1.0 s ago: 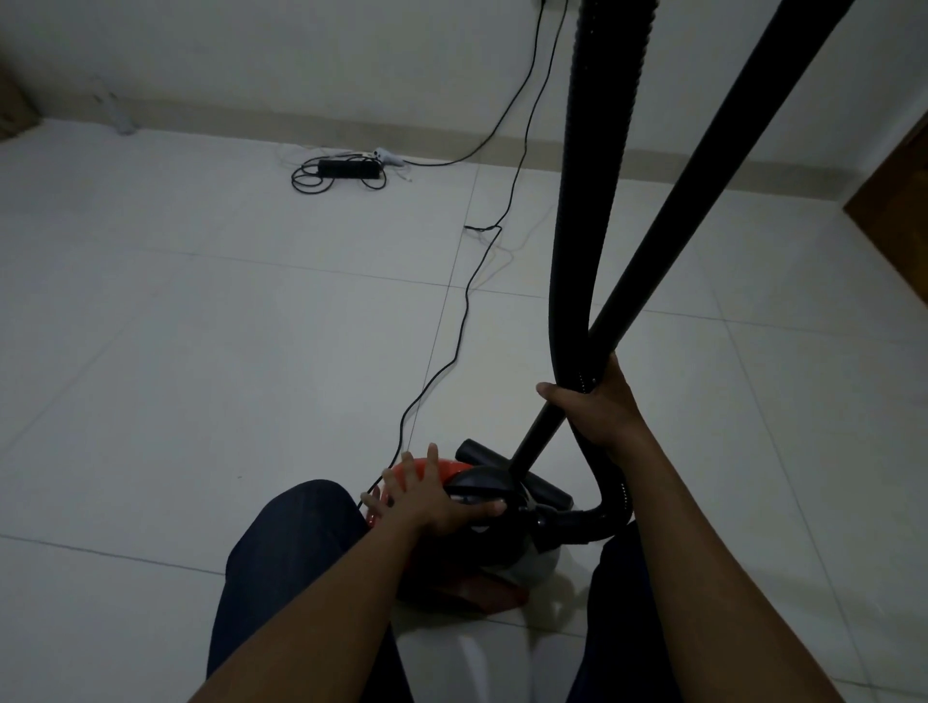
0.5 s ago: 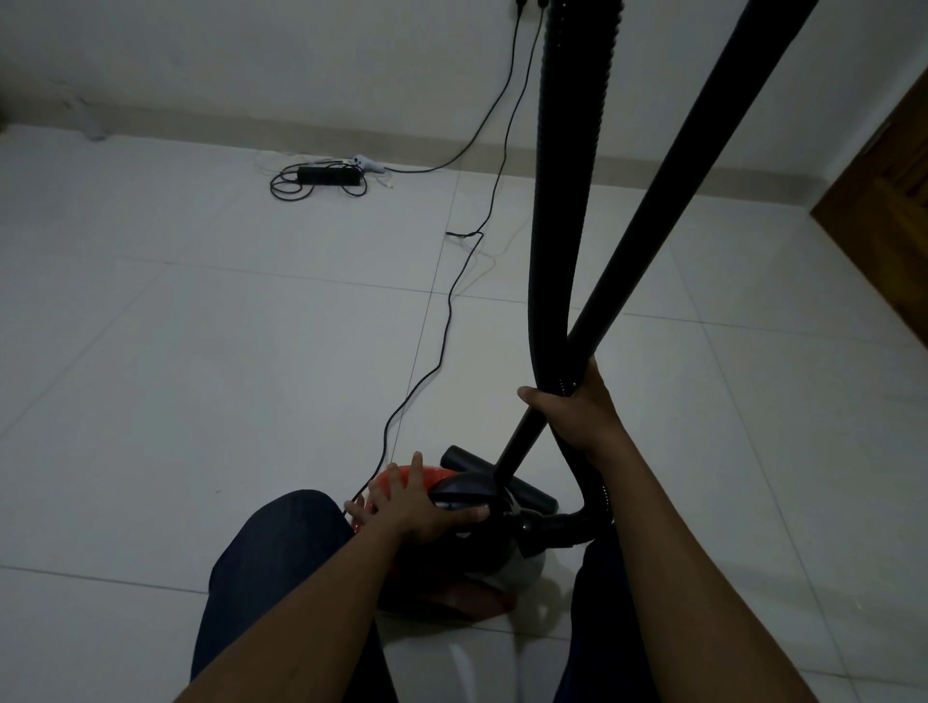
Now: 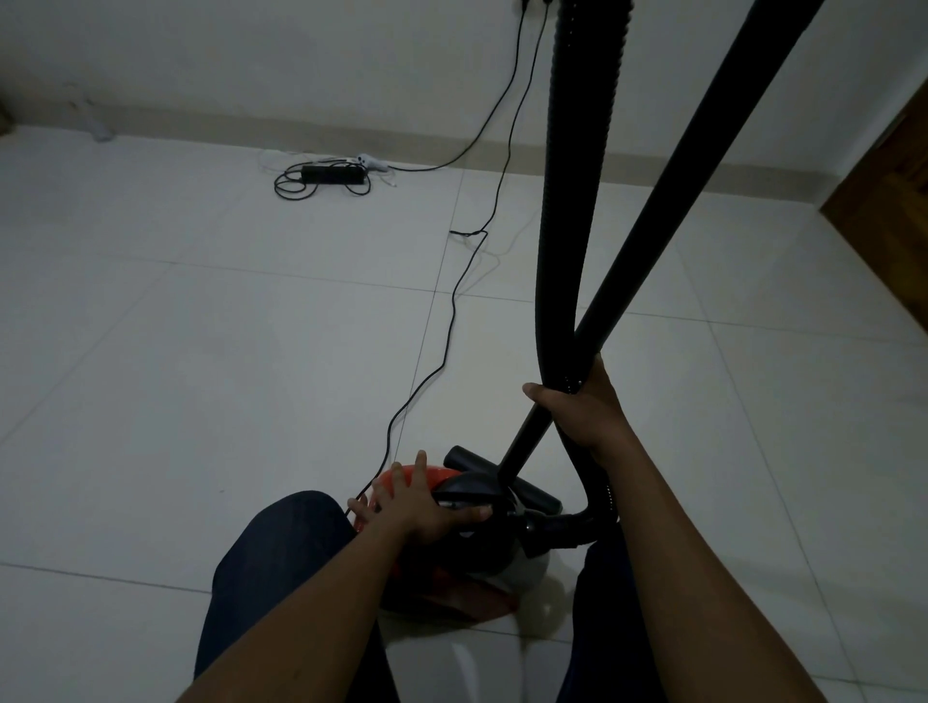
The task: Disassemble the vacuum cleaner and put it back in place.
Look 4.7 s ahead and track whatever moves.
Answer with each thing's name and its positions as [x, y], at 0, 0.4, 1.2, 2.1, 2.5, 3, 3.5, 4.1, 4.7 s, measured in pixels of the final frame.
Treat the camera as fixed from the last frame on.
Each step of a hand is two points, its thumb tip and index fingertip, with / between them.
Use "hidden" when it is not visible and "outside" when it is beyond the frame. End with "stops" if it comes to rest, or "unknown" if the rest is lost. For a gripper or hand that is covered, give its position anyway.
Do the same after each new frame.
red and black canister vacuum cleaner: [455, 551] [455, 551] [455, 551] [456, 545] [471, 488] outside outside outside outside
black vacuum wand with hose and floor nozzle: [624, 278] [623, 277] [620, 278] [618, 279] [748, 156] outside outside outside outside
left hand: [487, 507]/[418, 449] [487, 508]/[418, 449] [487, 508]/[418, 448] [495, 499]/[480, 481] [510, 437]/[493, 439] outside outside outside outside
right hand: [528, 383]/[562, 347] [528, 381]/[563, 346] [528, 379]/[564, 345] [509, 386]/[551, 357] [669, 217]/[669, 252] outside outside outside outside

